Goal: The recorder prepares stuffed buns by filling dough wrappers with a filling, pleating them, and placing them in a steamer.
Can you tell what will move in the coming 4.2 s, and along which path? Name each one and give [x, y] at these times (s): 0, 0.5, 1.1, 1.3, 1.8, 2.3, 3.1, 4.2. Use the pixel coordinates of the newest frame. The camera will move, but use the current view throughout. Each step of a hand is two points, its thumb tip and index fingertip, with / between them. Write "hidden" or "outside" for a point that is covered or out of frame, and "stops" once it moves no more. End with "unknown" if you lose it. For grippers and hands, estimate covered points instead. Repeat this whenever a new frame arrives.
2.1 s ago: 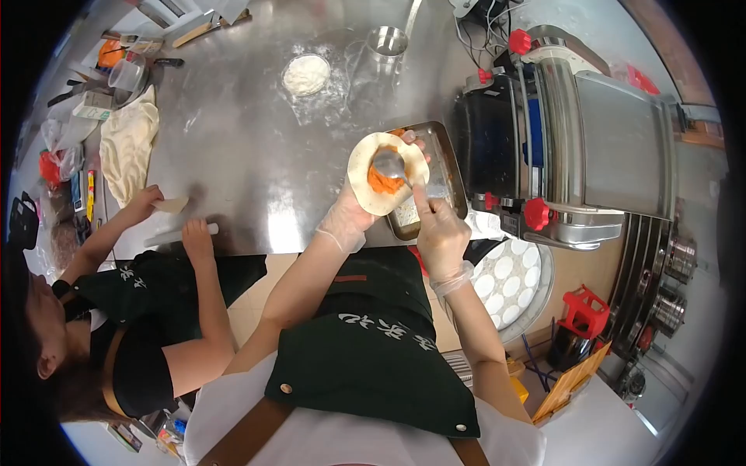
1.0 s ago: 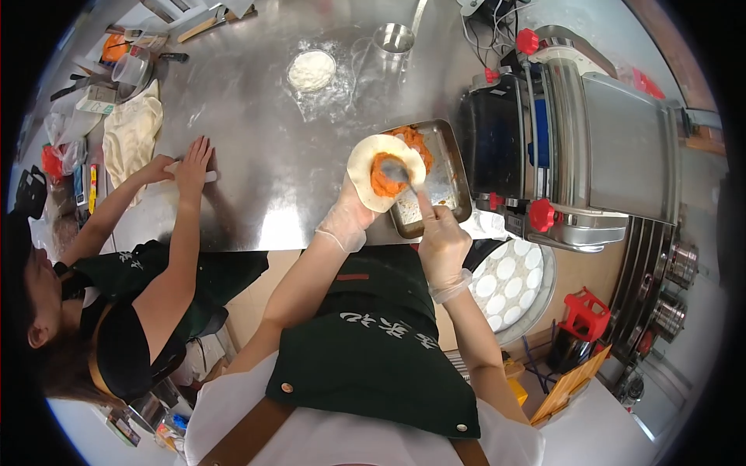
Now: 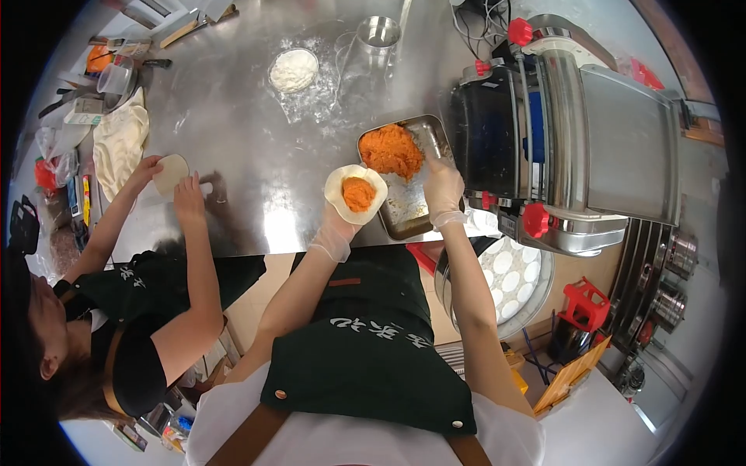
dough wrapper / pleated bun with orange filling: [356, 193] [353, 195] [359, 176] [366, 179] [365, 179] [346, 183] [371, 206] [361, 234]
metal spoon: [429, 154] [390, 172] [399, 186] [384, 200] [384, 209] [429, 199] [423, 214] [423, 214]
left hand: [345, 174]/[358, 170] [343, 175]/[357, 172] [350, 150]/[370, 144] [351, 153]/[373, 145] [352, 154]/[370, 151] [331, 158]/[353, 147] [344, 179]/[378, 158] [333, 204]/[378, 180]
right hand: [436, 168]/[429, 146] [399, 191]/[395, 177] [412, 225]/[404, 195] [408, 229]/[397, 200] [403, 236]/[392, 218] [440, 216]/[434, 197] [409, 228]/[411, 224] [405, 251]/[413, 239]

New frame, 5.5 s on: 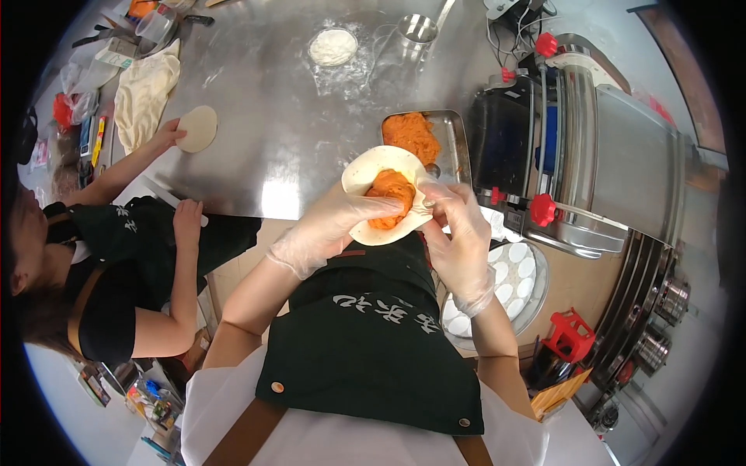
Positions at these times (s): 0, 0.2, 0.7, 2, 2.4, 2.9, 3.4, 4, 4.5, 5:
dough wrapper / pleated bun with orange filling: [387, 195] [388, 195] [398, 192] [404, 200] [395, 188] [398, 192] [405, 196] [406, 187] [412, 178] [409, 180]
left hand: [401, 203]/[406, 172] [408, 211]/[412, 174] [416, 202]/[418, 176] [419, 210]/[432, 173] [409, 180]/[413, 158] [415, 188]/[423, 163] [413, 195]/[434, 173] [417, 186]/[425, 155] [413, 179]/[422, 145] [414, 185]/[422, 147]
right hand: [426, 216]/[426, 190] [426, 216]/[425, 194] [431, 213]/[437, 197] [428, 216]/[430, 205] [416, 216]/[420, 200] [416, 213]/[419, 202] [418, 214]/[421, 205] [421, 201]/[425, 191] [421, 197]/[427, 184] [418, 197]/[426, 182]

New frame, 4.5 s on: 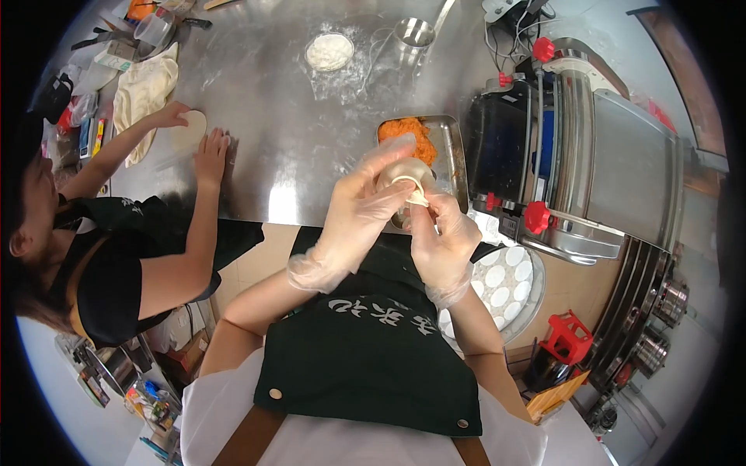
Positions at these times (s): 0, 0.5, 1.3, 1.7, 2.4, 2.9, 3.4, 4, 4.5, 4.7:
dough wrapper / pleated bun with orange filling: [406, 186] [403, 189] [413, 210] [449, 232] [457, 234] [415, 242] [326, 258] [333, 197] stops
left hand: [406, 187]/[415, 154] [407, 193]/[416, 155] [414, 145]/[440, 184] [460, 172]/[489, 211] [441, 205]/[480, 200] [388, 243]/[429, 202] [306, 225]/[345, 238] [315, 218]/[325, 177] [317, 214]/[333, 180] [312, 211]/[326, 176]
right hand: [414, 205]/[420, 193] [412, 205]/[419, 190] [428, 232]/[432, 221] [458, 254]/[469, 246] [456, 246]/[477, 227] [416, 253]/[439, 240] [328, 273]/[337, 242] [354, 212]/[367, 176] [359, 213]/[366, 181] [362, 217]/[368, 178]

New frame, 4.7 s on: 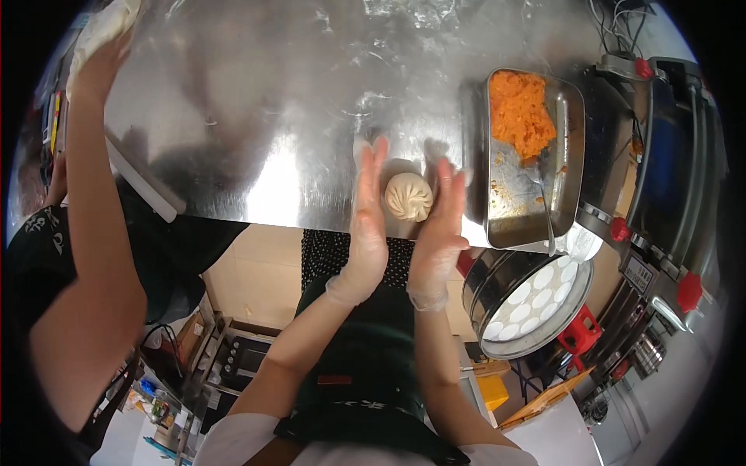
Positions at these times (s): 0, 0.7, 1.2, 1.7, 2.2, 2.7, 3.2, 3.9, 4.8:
dough wrapper / pleated bun with orange filling: [408, 196] [423, 199] [424, 198] [427, 201] [500, 255] [570, 342] [574, 303] [564, 267] [571, 285]
left hand: [369, 230]/[380, 148] [385, 238]/[393, 158] [383, 227]/[397, 150] [369, 213]/[391, 151] [387, 251]/[411, 192] [529, 322]/[523, 296] [560, 286]/[547, 267] [548, 250]/[538, 233] [410, 305]/[422, 285]
right hand: [470, 246]/[456, 161] [483, 246]/[460, 154] [460, 262]/[453, 164] [478, 238]/[455, 169] [464, 285]/[447, 211] [534, 346]/[530, 315] [557, 305]/[551, 283] [557, 267]/[549, 246] [509, 326]/[520, 312]

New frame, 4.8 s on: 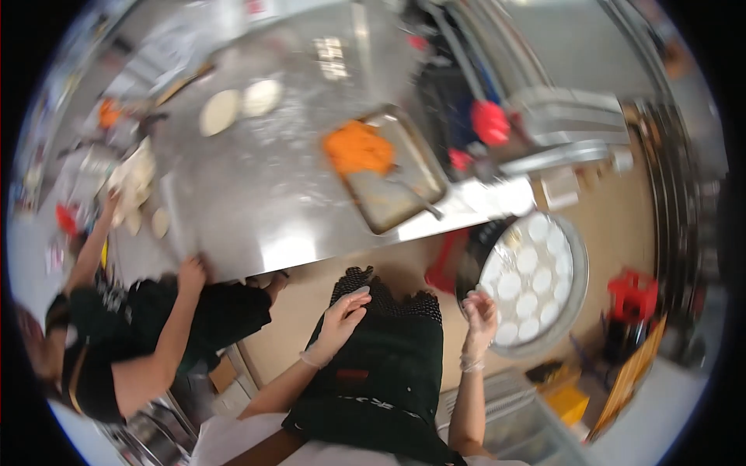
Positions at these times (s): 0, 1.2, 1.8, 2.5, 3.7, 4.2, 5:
metal spoon: [415, 193] [415, 193] [415, 193] [417, 189] [394, 163] [398, 177] [417, 193]
round dough wrapper: [219, 112] [236, 117] [212, 153] [283, 183] [328, 205] [329, 200] [323, 200]
left hand: [364, 311]/[366, 292] [238, 215]/[243, 208] [209, 150]/[218, 135] [265, 171]/[291, 156] [310, 195]/[331, 185] [314, 188]/[333, 182] [310, 186]/[328, 178]
right hand: [468, 303]/[478, 288] [240, 101]/[245, 95] [227, 167]/[223, 159] [436, 212]/[430, 197] [417, 184]/[403, 168] [423, 195]/[401, 173] [425, 208]/[417, 203]

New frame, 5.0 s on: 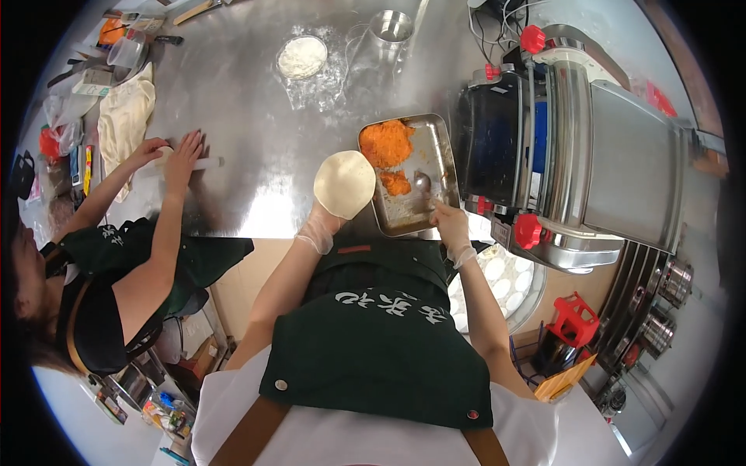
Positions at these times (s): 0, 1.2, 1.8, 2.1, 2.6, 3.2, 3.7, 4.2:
metal spoon: [429, 198] [375, 189] [378, 194] [429, 170] [412, 167] [397, 173] [373, 199] [373, 207]
round dough wrapper: [344, 184] [365, 164] [347, 173] [345, 180] [353, 190] [348, 185] [355, 172] [354, 170]
left hand: [335, 167]/[353, 161] [355, 140]/[382, 137] [345, 149]/[367, 144] [346, 159]/[368, 163] [353, 165]/[365, 176] [348, 162]/[362, 165] [380, 168]/[380, 156] [370, 156]/[370, 152]
right hand: [432, 213]/[426, 205] [404, 226]/[396, 191] [404, 227]/[395, 200] [436, 186]/[432, 170] [423, 189]/[416, 174] [408, 196]/[403, 181] [398, 228]/[393, 201] [399, 228]/[389, 205]

